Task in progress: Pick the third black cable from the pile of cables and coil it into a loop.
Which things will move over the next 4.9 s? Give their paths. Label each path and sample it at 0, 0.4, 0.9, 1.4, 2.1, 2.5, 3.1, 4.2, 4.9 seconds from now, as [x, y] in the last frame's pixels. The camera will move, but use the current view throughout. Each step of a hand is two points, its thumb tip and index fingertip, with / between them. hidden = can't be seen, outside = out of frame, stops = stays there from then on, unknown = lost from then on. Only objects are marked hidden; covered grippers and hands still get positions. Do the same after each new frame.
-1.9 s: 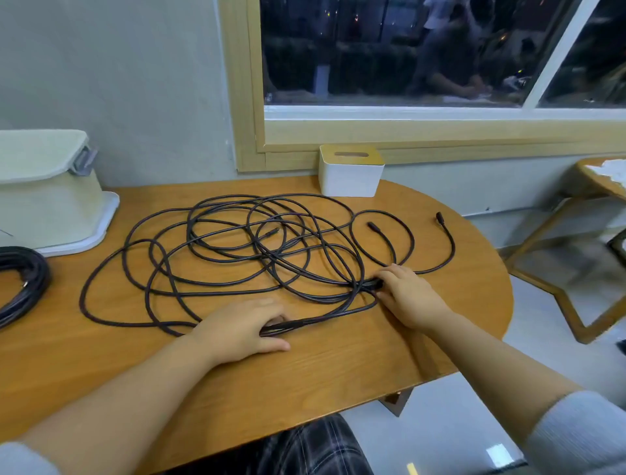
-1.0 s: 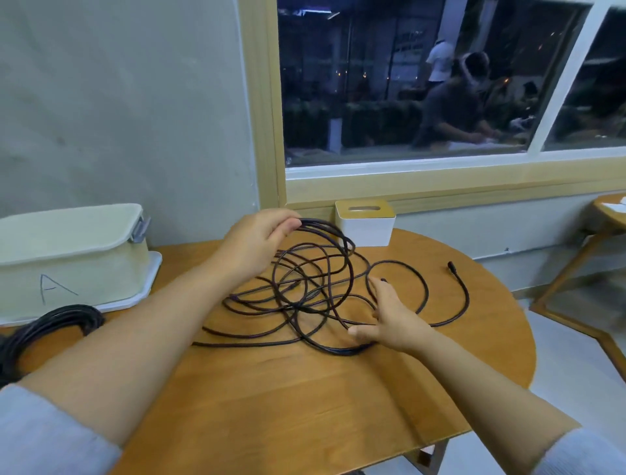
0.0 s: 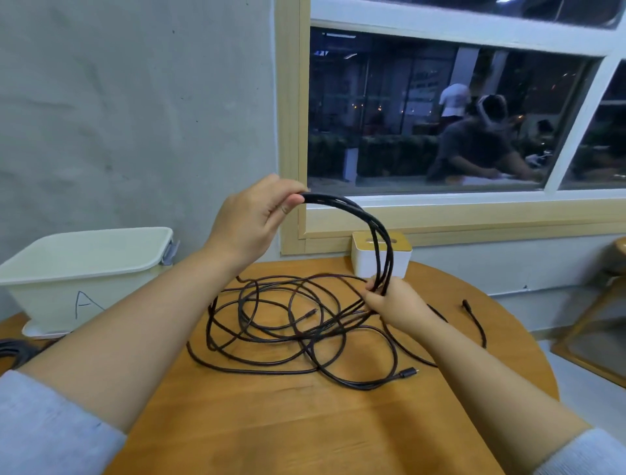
long black cable: [313, 274] [316, 280] [312, 286] [323, 307] [351, 314] [331, 294] [321, 324] [320, 349] [318, 343]
left hand: [302, 189]/[306, 190] [285, 223]/[293, 211] [253, 220]/[263, 195] [289, 285]/[298, 260] [365, 342]/[345, 357] [303, 255]/[316, 249] [283, 321]/[289, 276] [366, 377]/[374, 372] [292, 343]/[291, 324]
right hand: [361, 290]/[363, 292] [382, 248]/[383, 238] [386, 275]/[392, 274] [417, 268]/[408, 253] [463, 235]/[457, 218] [441, 234]/[434, 212] [387, 286]/[377, 268] [458, 333]/[456, 328] [440, 314]/[423, 306]

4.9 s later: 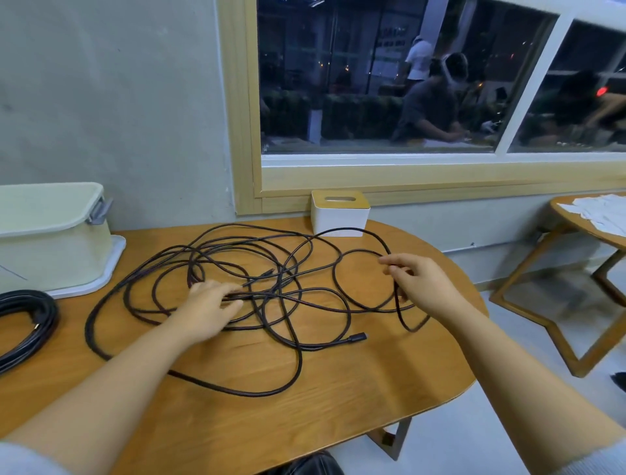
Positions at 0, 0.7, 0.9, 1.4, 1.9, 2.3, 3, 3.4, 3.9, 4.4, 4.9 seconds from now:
long black cable: [269, 299] [265, 305] [256, 305] [254, 304] [252, 300] [249, 294] [224, 303] [216, 329] [244, 363] [227, 338] [199, 295]
left hand: [243, 301]/[243, 282] [291, 253]/[290, 255] [279, 257]/[273, 226] [290, 329]/[297, 305] [293, 281]/[294, 279] [301, 269]/[293, 249] [208, 154]/[227, 157] [103, 142]/[124, 112] [217, 244]/[188, 170] [163, 263]/[167, 212] [136, 248]/[130, 225]
right hand: [390, 264]/[375, 256] [350, 301]/[337, 291] [345, 288]/[340, 284] [345, 248]/[333, 235] [296, 291]/[299, 263] [301, 264]/[283, 248] [299, 248]/[271, 250] [311, 303]/[303, 308] [390, 238]/[364, 214] [277, 300]/[286, 267] [247, 276]/[247, 245]

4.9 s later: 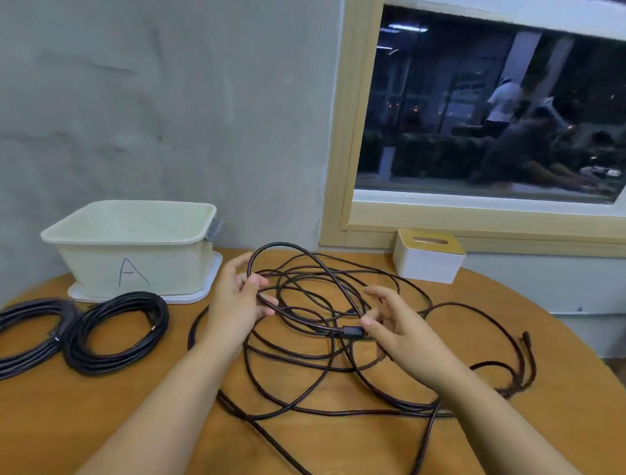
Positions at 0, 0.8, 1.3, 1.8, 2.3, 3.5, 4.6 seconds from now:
long black cable: [308, 328] [284, 306] [288, 318] [284, 328] [276, 328] [271, 317] [277, 322]
left hand: [256, 272]/[252, 249] [271, 297]/[251, 280] [289, 312]/[247, 284] [283, 302]/[291, 288] [253, 287]/[260, 282] [231, 284]/[239, 274] [246, 288]/[254, 282]
right hand: [360, 316]/[360, 283] [311, 289]/[301, 297] [316, 295]/[305, 311] [291, 309]/[281, 304] [296, 308]/[286, 308] [307, 308]/[298, 323] [303, 303]/[300, 288]

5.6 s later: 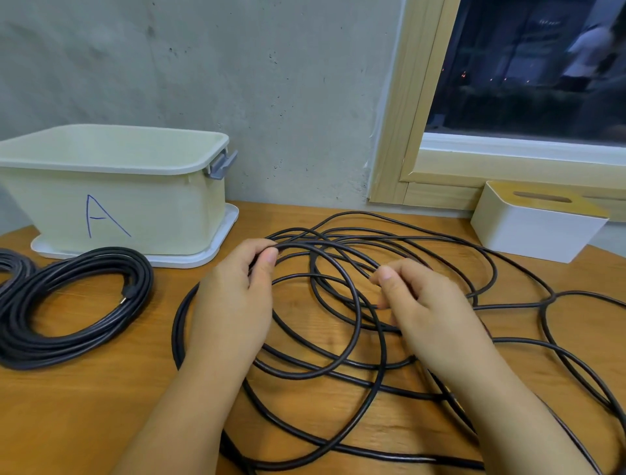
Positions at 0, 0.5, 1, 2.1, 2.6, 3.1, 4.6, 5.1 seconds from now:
long black cable: [313, 311] [328, 310] [325, 323] [349, 314] [358, 306] [364, 308] [326, 307] [319, 315]
left hand: [273, 245]/[287, 243] [287, 254]/[305, 258] [298, 249]/[317, 252] [316, 275]/[301, 303] [316, 285]/[340, 277] [360, 287]/[368, 239] [284, 246]/[304, 241] [290, 247]/[319, 231]
right hand: [376, 264]/[362, 281] [383, 257]/[358, 266] [354, 282]/[349, 279] [394, 255]/[380, 260] [406, 249]/[390, 257] [418, 247]/[406, 258] [366, 274]/[356, 280] [341, 297]/[335, 249]

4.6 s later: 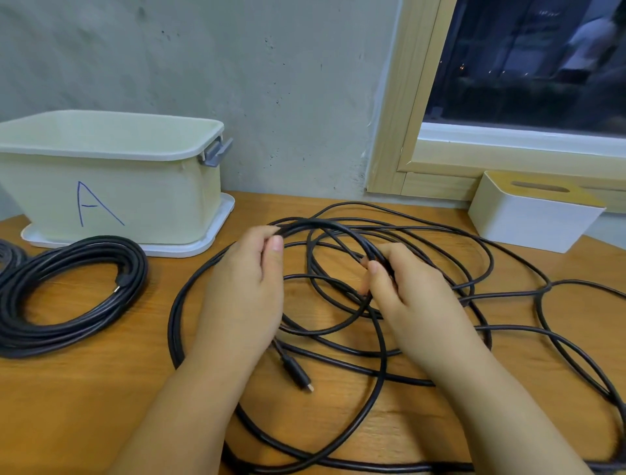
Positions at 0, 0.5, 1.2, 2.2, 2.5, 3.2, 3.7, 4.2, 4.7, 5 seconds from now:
long black cable: [323, 294] [316, 302] [317, 321] [301, 375] [308, 472] hidden hidden hidden outside hidden
left hand: [280, 232]/[300, 227] [286, 233]/[316, 217] [315, 258]/[334, 221] [315, 253]/[337, 231] [176, 272]/[221, 241] unknown
right hand: [363, 261]/[354, 267] [338, 283]/[332, 235] [358, 252]/[341, 248] [367, 304]/[359, 265] outside/[578, 398] outside unknown

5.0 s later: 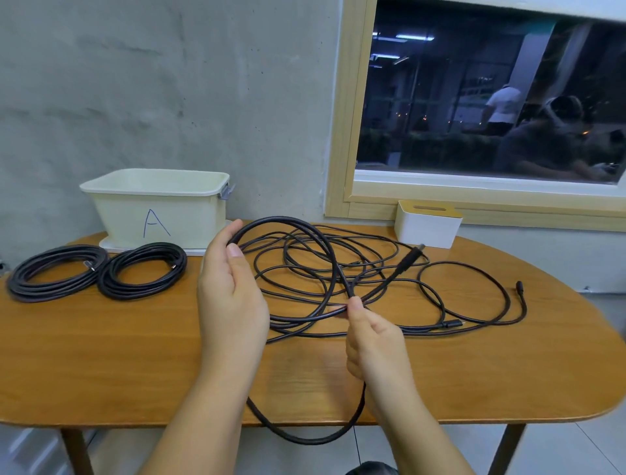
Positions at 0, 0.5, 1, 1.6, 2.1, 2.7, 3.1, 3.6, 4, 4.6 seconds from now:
long black cable: [293, 289] [300, 293] [303, 323] [301, 344] [310, 359] [300, 348] [314, 364] [295, 346] [308, 348] [281, 372]
left hand: [236, 239]/[247, 210] [242, 254]/[254, 233] [268, 278]/[272, 262] [267, 287]/[281, 287] [340, 321]/[347, 269] [262, 279]/[271, 266] [289, 313]/[306, 310] [262, 279]/[278, 278] [265, 300]/[284, 304] [259, 308]/[278, 293]
right hand: [351, 298]/[324, 317] [350, 293]/[327, 302] [350, 289]/[332, 304] [351, 293]/[331, 324] [325, 317]/[313, 325] [326, 339]/[322, 295] [343, 324]/[321, 303] [339, 335]/[327, 291] [343, 323]/[326, 301] [342, 348]/[326, 341]

